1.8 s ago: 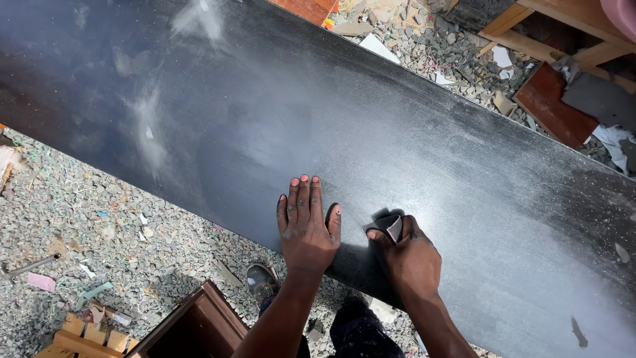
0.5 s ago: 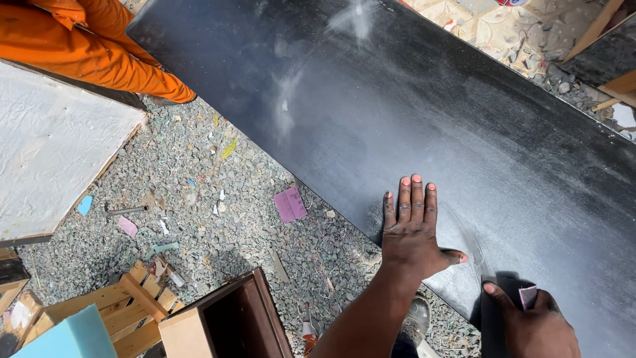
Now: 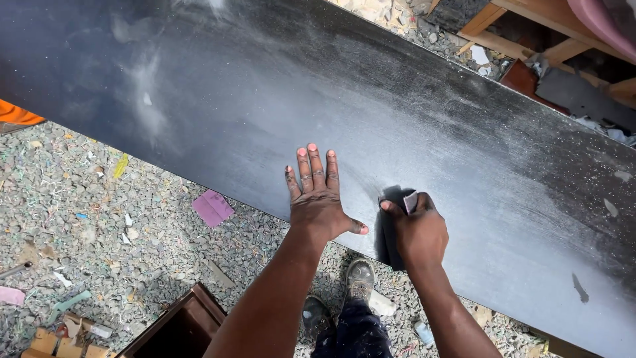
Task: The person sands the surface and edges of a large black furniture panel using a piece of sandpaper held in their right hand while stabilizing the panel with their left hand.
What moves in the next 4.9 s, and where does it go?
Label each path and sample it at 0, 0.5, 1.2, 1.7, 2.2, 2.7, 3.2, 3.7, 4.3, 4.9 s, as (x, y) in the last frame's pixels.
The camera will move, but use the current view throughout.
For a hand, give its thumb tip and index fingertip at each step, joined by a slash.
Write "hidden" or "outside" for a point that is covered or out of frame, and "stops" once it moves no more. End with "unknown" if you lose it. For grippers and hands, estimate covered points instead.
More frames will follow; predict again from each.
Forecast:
folded dark sandpaper with purple backing: (399, 224) (395, 217) (411, 244) (409, 247) (404, 238) (437, 171) (408, 196) (383, 220) (378, 236) (338, 233)
left hand: (368, 232)/(328, 154) (367, 232)/(329, 153) (366, 235)/(329, 152) (367, 234)/(328, 153) (370, 233)/(329, 153) (361, 186)/(328, 152) (361, 187)/(327, 151) (333, 193)/(322, 173) (382, 239)/(369, 216) (375, 244)/(371, 213)
right hand: (383, 202)/(409, 213) (377, 192)/(407, 200) (394, 221)/(424, 228) (393, 222)/(422, 228) (386, 216)/(414, 220) (423, 186)/(409, 152) (405, 230)/(389, 219) (389, 245)/(384, 211) (423, 186)/(425, 179) (423, 184)/(424, 172)

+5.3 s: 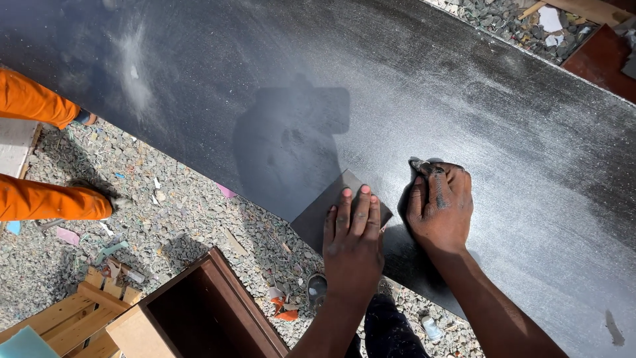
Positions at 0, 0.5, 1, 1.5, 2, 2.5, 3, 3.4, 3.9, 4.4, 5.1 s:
folded dark sandpaper with purple backing: (340, 214) (345, 214) (341, 233) (343, 211) (340, 228) (337, 212) (324, 199) (320, 191) (331, 201) (339, 205) (346, 207)
left hand: (379, 224)/(375, 196) (381, 231)/(384, 201) (377, 251)/(381, 222) (382, 227)/(382, 197) (374, 248)/(378, 213) (369, 246)/(383, 209) (352, 233)/(368, 201) (350, 219)/(365, 193) (360, 233)/(375, 208) (363, 241)/(382, 220) (376, 243)/(388, 219)
right hand: (422, 184)/(424, 170) (422, 179)/(428, 170) (419, 184)/(434, 161) (417, 183)/(436, 163) (418, 184)/(438, 163) (419, 182)/(438, 163) (419, 181)/(434, 167) stops

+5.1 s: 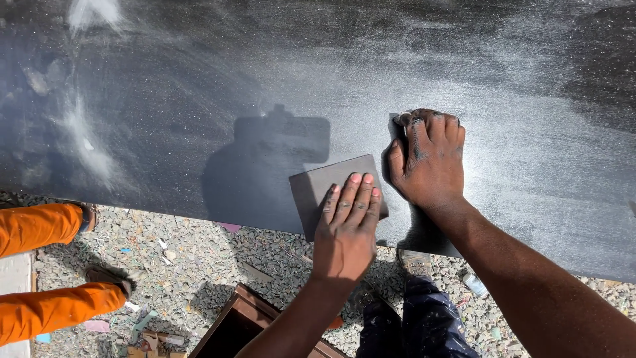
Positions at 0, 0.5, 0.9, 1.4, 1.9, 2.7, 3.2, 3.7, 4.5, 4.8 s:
folded dark sandpaper with purple backing: (336, 196) (352, 207) (346, 204) (337, 199) (267, 227) (593, 295) outside outside outside (582, 225)
left hand: (378, 220)/(380, 192) (390, 240)/(398, 210) (386, 233)/(385, 198) (373, 228)/(375, 193) (294, 236)/(293, 210) (626, 312)/(608, 299) (580, 180)/(569, 137) (565, 179)/(564, 134) (594, 183)/(570, 134) (590, 193)/(570, 136)
right hand: (396, 144)/(407, 126) (397, 144)/(406, 124) (394, 141)/(408, 127) (395, 142)/(408, 130) (379, 147)/(391, 122) (602, 286)/(570, 304) (604, 234)/(633, 188) outside (589, 254)/outside (528, 269)/(590, 202)

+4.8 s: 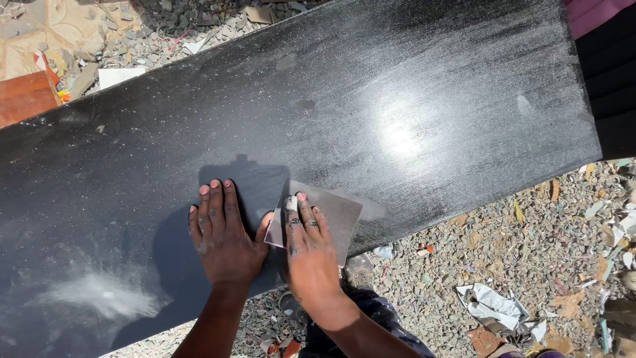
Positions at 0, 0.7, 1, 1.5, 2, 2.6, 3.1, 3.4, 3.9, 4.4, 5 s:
folded dark sandpaper with purple backing: (316, 221) (365, 225) (390, 223) (391, 210) (384, 259) (380, 296) (380, 289) (378, 285) (383, 286) (373, 280) (323, 272)
small plastic cup of dark filler: (384, 252) (384, 252) (384, 252) (384, 252) (384, 252) (384, 252) (364, 249) (374, 242) (374, 242) (370, 244) (298, 198)
small wooden stirring stick: hidden hidden hidden hidden hidden hidden hidden hidden (393, 241) (373, 246) (307, 194)
left hand: (268, 215)/(226, 182) (263, 209)/(226, 182) (259, 208)/(221, 183) (272, 208)/(225, 198) (364, 321)/(343, 288) (375, 299)/(378, 293) (381, 295)/(385, 300) (378, 291)/(382, 297) (383, 291)/(384, 301) (370, 286)/(375, 282) (324, 290)/(325, 277)
right hand: (305, 273)/(292, 211) (341, 241)/(347, 207) (375, 252)/(364, 217) (400, 242)/(367, 210) (393, 288)/(366, 275) (388, 275)/(386, 261) (364, 250)/(372, 252) (387, 242)/(387, 240) (394, 239)/(401, 227) (374, 245)/(375, 246) (305, 203)/(303, 201)

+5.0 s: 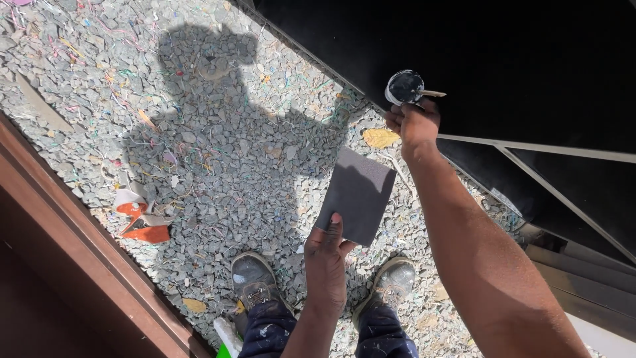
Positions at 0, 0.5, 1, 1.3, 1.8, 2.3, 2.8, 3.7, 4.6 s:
folded dark sandpaper with purple backing: (356, 197) (395, 246) hidden outside outside outside outside outside outside
small plastic cup of dark filler: (404, 88) (434, 90) hidden hidden hidden hidden hidden hidden hidden
small wooden stirring stick: (432, 93) (463, 99) hidden hidden hidden hidden hidden hidden hidden
left hand: (338, 219)/(342, 205) (344, 252)/(355, 223) unknown
right hand: (404, 106)/(404, 100) (521, 207)/(413, 197) unknown

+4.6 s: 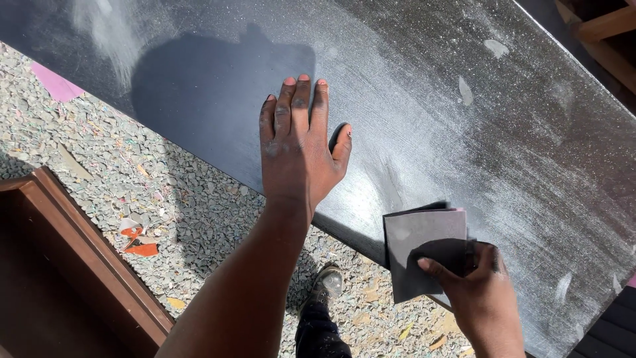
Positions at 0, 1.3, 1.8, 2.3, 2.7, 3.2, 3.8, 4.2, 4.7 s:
folded dark sandpaper with purple backing: (425, 252) (425, 169) (437, 209) (415, 154) (407, 147) (436, 195) (404, 139) (397, 135) (411, 161)
right hand: (423, 262)/(462, 253) (389, 177)/(450, 185) (406, 213)/(468, 209) (386, 165)/(442, 169) (384, 166)/(439, 154) (411, 206)/(461, 198) (384, 158)/(429, 151) (373, 153)/(423, 140) (388, 182)/(440, 175)

